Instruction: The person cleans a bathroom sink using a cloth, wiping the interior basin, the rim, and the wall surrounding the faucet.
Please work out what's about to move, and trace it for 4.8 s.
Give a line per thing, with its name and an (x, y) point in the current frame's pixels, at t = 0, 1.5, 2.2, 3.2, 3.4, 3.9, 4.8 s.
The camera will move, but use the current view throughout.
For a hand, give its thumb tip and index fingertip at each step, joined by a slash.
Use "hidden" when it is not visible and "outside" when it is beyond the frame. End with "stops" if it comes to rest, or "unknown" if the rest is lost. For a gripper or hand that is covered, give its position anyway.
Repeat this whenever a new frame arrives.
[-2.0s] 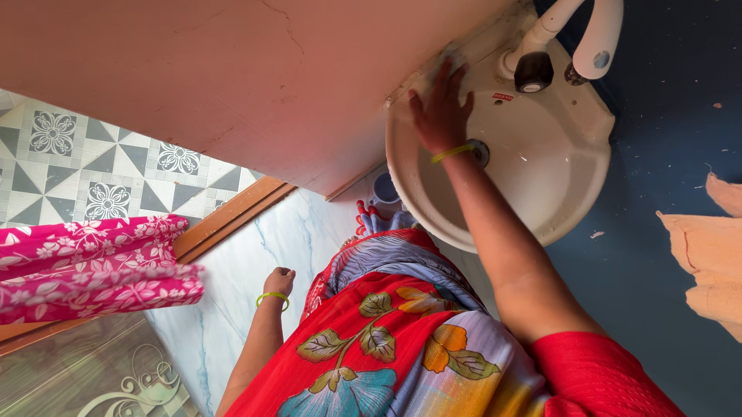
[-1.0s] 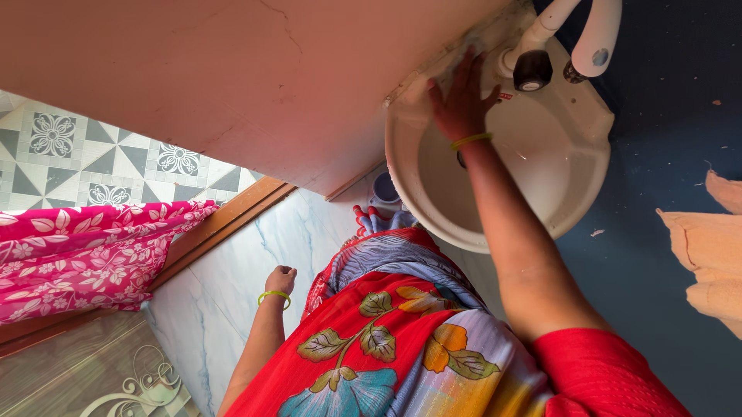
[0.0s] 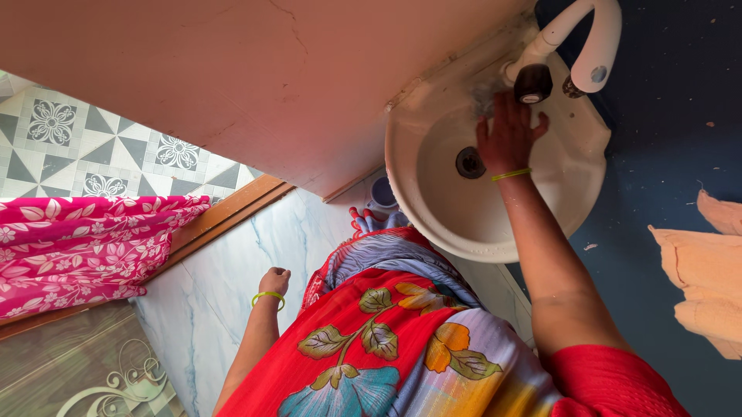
small grey scrubbing cloth: (487, 104) (472, 86) (476, 88) (475, 94) (474, 92) (485, 98) (480, 87)
right hand: (480, 121)/(495, 95) (478, 119)/(482, 83) (473, 123)/(481, 82) (477, 120)/(482, 86) (482, 117)/(483, 84) (486, 121)/(494, 89) (487, 112)/(493, 78)

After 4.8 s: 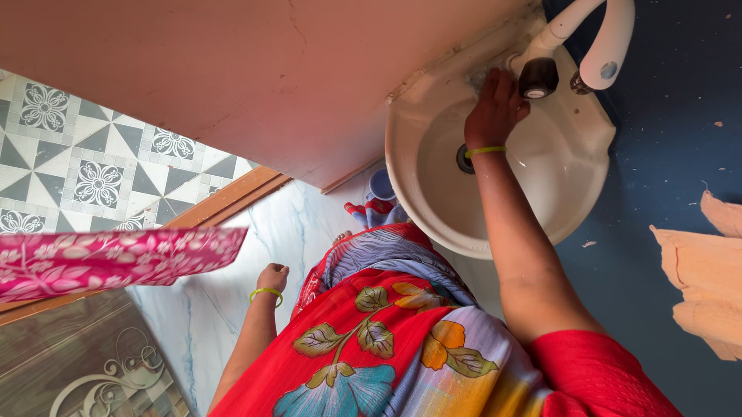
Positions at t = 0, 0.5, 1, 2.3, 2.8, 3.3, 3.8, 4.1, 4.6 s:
small grey scrubbing cloth: (482, 80) (482, 82) (481, 84) (529, 120) (517, 101) (530, 131) (513, 109) (519, 122) (514, 109)
right hand: (489, 105)/(496, 71) (490, 106)/(494, 74) (488, 114)/(493, 76) (537, 141)/(548, 111) (528, 112)/(531, 89) (540, 151)/(545, 120) (527, 119)/(529, 95) (531, 136)/(535, 111) (527, 117)/(529, 96)

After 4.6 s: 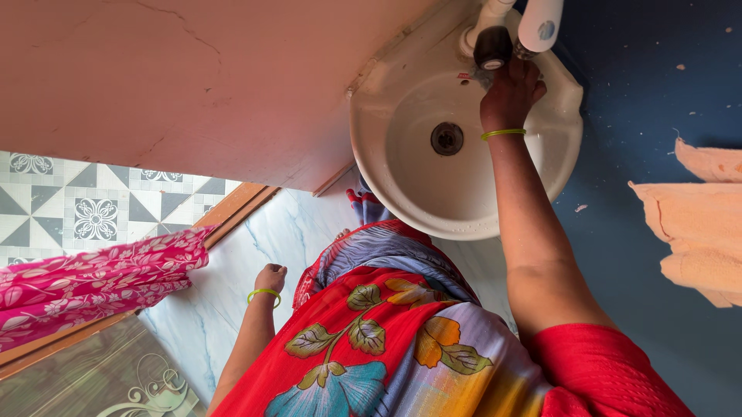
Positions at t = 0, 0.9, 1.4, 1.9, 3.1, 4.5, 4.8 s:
small grey scrubbing cloth: (487, 78) (480, 76) (488, 88) (485, 73) (480, 85) (389, 119) (424, 112)
right hand: (501, 84)/(500, 62) (499, 83)/(495, 58) (504, 97)/(503, 71) (500, 74)/(500, 58) (494, 100)/(497, 70) (380, 138)/(401, 105) (433, 74)/(418, 81)

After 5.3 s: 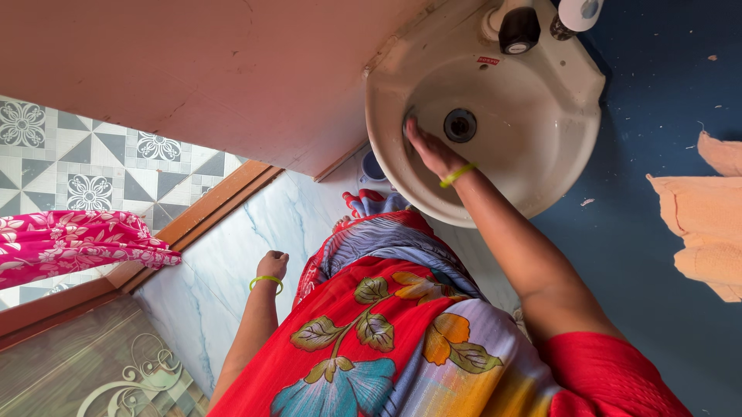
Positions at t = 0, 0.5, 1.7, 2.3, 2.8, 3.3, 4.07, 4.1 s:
small grey scrubbing cloth: (409, 124) (409, 147) (439, 196) (453, 192) (455, 195) (459, 192) (513, 154) (510, 162)
right hand: (413, 125)/(405, 122) (400, 155)/(407, 135) (428, 199)/(434, 189) (444, 203)/(453, 188) (446, 199)/(448, 195) (458, 204)/(458, 199) (497, 182)/(501, 171) (494, 187)/(497, 177)

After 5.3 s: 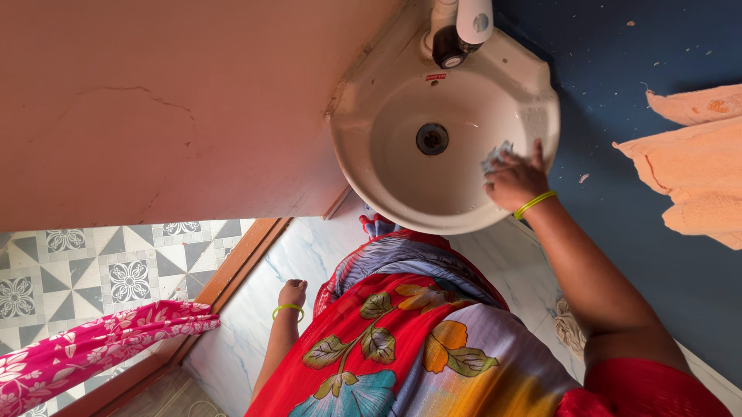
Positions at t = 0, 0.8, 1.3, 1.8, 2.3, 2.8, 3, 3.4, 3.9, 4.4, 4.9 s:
small grey scrubbing cloth: (497, 159) (446, 87) (479, 151) (440, 181) (451, 166) (410, 148) (413, 128) (414, 128) (414, 137) (436, 113) (455, 139)
right hand: (488, 186)/(488, 178) (462, 116)/(449, 100) (481, 174)/(468, 160) (458, 196)/(439, 191) (457, 184)/(440, 181) (419, 175)/(401, 157) (416, 158)/(407, 134) (416, 159)/(405, 138) (421, 168)/(406, 149) (428, 139)/(425, 120) (448, 169)/(445, 162)

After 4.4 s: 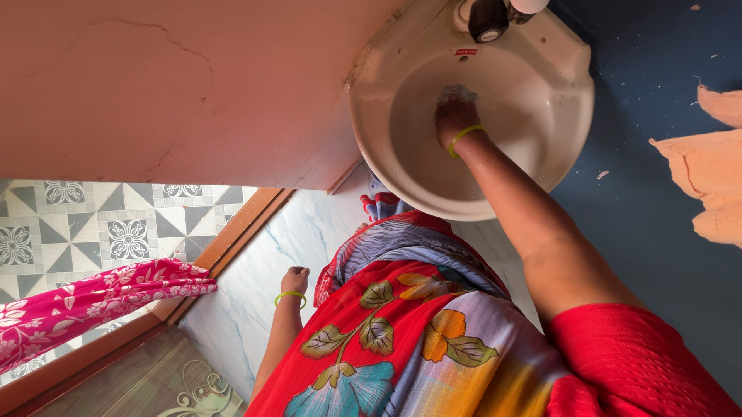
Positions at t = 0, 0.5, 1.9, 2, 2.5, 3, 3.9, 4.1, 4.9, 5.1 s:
small grey scrubbing cloth: (457, 96) (474, 126) (414, 124) (411, 129) (450, 95) (413, 105) (416, 89) (431, 76) stops
right hand: (446, 123)/(444, 103) (464, 157)/(460, 149) (425, 156)/(412, 132) (423, 163)/(410, 139) (436, 127)/(440, 98) (410, 137)/(410, 105) (409, 124)/(408, 93) (416, 108)/(423, 77) (411, 105)/(425, 69) (410, 105)/(423, 68)

